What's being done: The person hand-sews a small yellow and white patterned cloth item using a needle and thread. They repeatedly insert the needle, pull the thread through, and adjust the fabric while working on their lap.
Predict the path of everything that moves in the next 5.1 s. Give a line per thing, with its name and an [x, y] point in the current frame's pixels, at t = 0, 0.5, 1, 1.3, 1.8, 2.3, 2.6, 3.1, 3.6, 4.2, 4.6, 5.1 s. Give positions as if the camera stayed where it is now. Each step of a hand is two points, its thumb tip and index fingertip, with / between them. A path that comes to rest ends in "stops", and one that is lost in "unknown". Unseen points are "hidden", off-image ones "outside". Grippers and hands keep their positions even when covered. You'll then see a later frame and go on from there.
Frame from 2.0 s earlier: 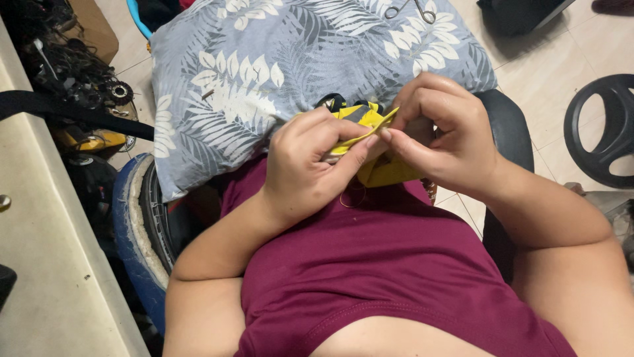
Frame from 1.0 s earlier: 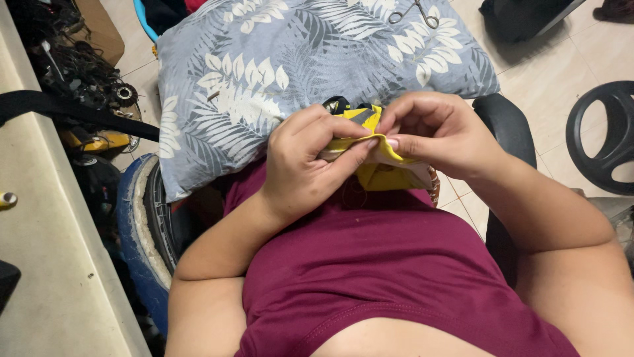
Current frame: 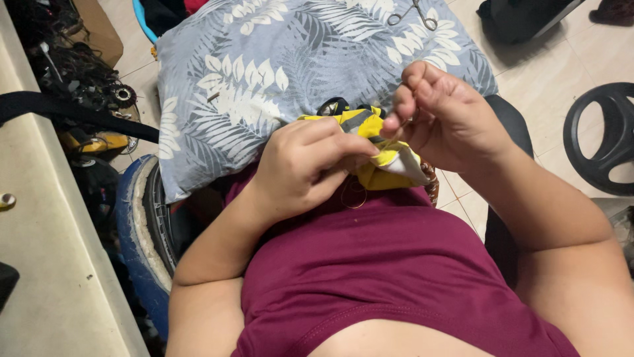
sewing needle with yellow thread: [408, 97] [414, 102] [386, 151] [381, 148] [392, 103] [397, 94] [397, 94] [400, 105] [373, 124] hidden hidden hidden
left hand: [354, 163]/[367, 152] [354, 169]/[368, 170] [362, 173]/[373, 174] [367, 156]/[365, 145] [363, 161]/[362, 158] [362, 170]/[361, 168] [364, 172]/[361, 169] [364, 157]/[362, 154] [369, 154]/[368, 149] [365, 165]/[368, 154] [358, 178]/[374, 175] [360, 174]/[373, 172]
right hand: [425, 82]/[417, 91] [418, 99]/[405, 64] [396, 160]/[380, 138] [392, 148]/[389, 145] [398, 104]/[394, 92] [407, 90]/[410, 84] [407, 90]/[408, 82] [417, 104]/[382, 95] [381, 122]/[376, 124] [418, 120]/[415, 116] [415, 143]/[408, 139] [414, 143]/[402, 141]

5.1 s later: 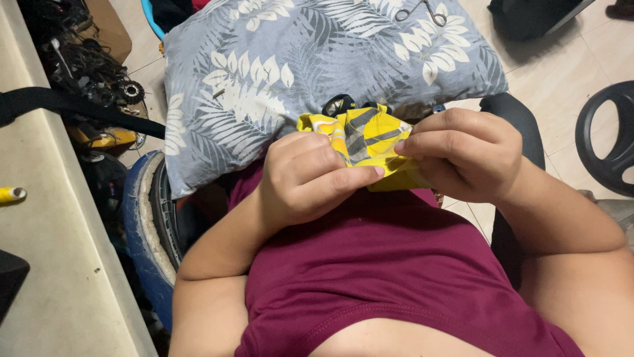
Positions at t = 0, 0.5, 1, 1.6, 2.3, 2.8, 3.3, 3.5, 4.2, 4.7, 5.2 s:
sewing needle with yellow thread: hidden hidden [383, 141] [389, 141] [385, 139] [382, 138] [415, 185] [406, 171] [382, 132] [411, 167] [418, 176]
left hand: [363, 175]/[376, 173] [371, 170]/[372, 154] [372, 166]/[371, 152] [373, 154]/[370, 146] [369, 130]/[359, 125] [371, 136]/[364, 130] [366, 126]/[357, 122] [366, 128]/[357, 122] [370, 131]/[361, 125] [356, 117]/[346, 113] [355, 116]/[347, 112]
right hand: [418, 145]/[406, 142] [415, 143]/[400, 143] [402, 147]/[393, 139] [392, 152]/[396, 139] [450, 126]/[444, 124] [383, 149]/[395, 123] [433, 200]/[437, 199] [412, 183]/[411, 178] [393, 138]/[392, 137] [421, 172]/[417, 165] [429, 177]/[425, 174]

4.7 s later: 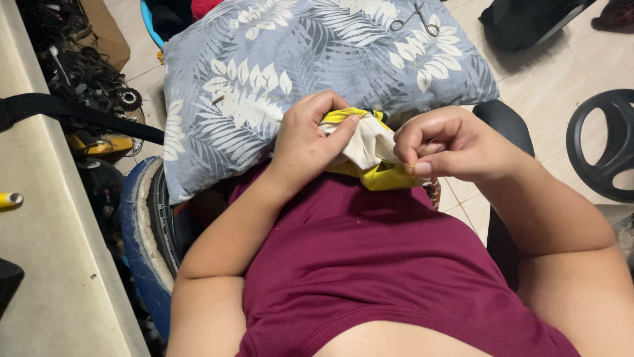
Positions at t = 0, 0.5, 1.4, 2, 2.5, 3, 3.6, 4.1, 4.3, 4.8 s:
yellow and white patterned cloth: [369, 149] [368, 149] [375, 154] [374, 152] [374, 151] [372, 147] [374, 144] [382, 153] stops
sewing needle with yellow thread: [409, 169] [416, 178] [389, 147] [387, 156] [386, 153] [385, 150] [381, 148] [384, 135] [387, 133] [390, 137]
left hand: [354, 119]/[345, 116] [354, 119]/[345, 115] [365, 156]/[363, 150] [367, 155]/[362, 145] [366, 154]/[362, 142] [369, 154]/[362, 144] [372, 155]/[366, 144] [366, 152]/[363, 139] [367, 151]/[362, 139] [360, 166]/[366, 151]
right hand: [419, 173]/[415, 166] [427, 179]/[423, 176] [398, 155]/[396, 152] [394, 160]/[401, 154] [393, 157]/[400, 150] [392, 154]/[400, 147] [388, 151]/[391, 139] [407, 113]/[394, 115] [394, 136]/[382, 136] [403, 140]/[401, 137]

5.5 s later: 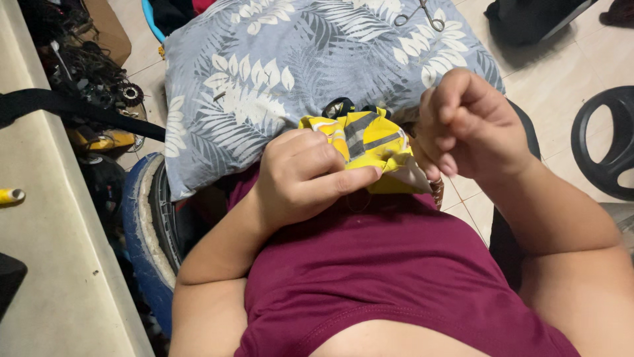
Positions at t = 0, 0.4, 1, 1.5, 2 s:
sewing needle with yellow thread: [440, 117] [402, 131] [402, 122] [388, 158] [402, 120]
right hand: [466, 118]/[456, 121] [413, 130]/[407, 124] [409, 122]/[401, 115] [396, 162]/[395, 156] [414, 122]/[412, 108]

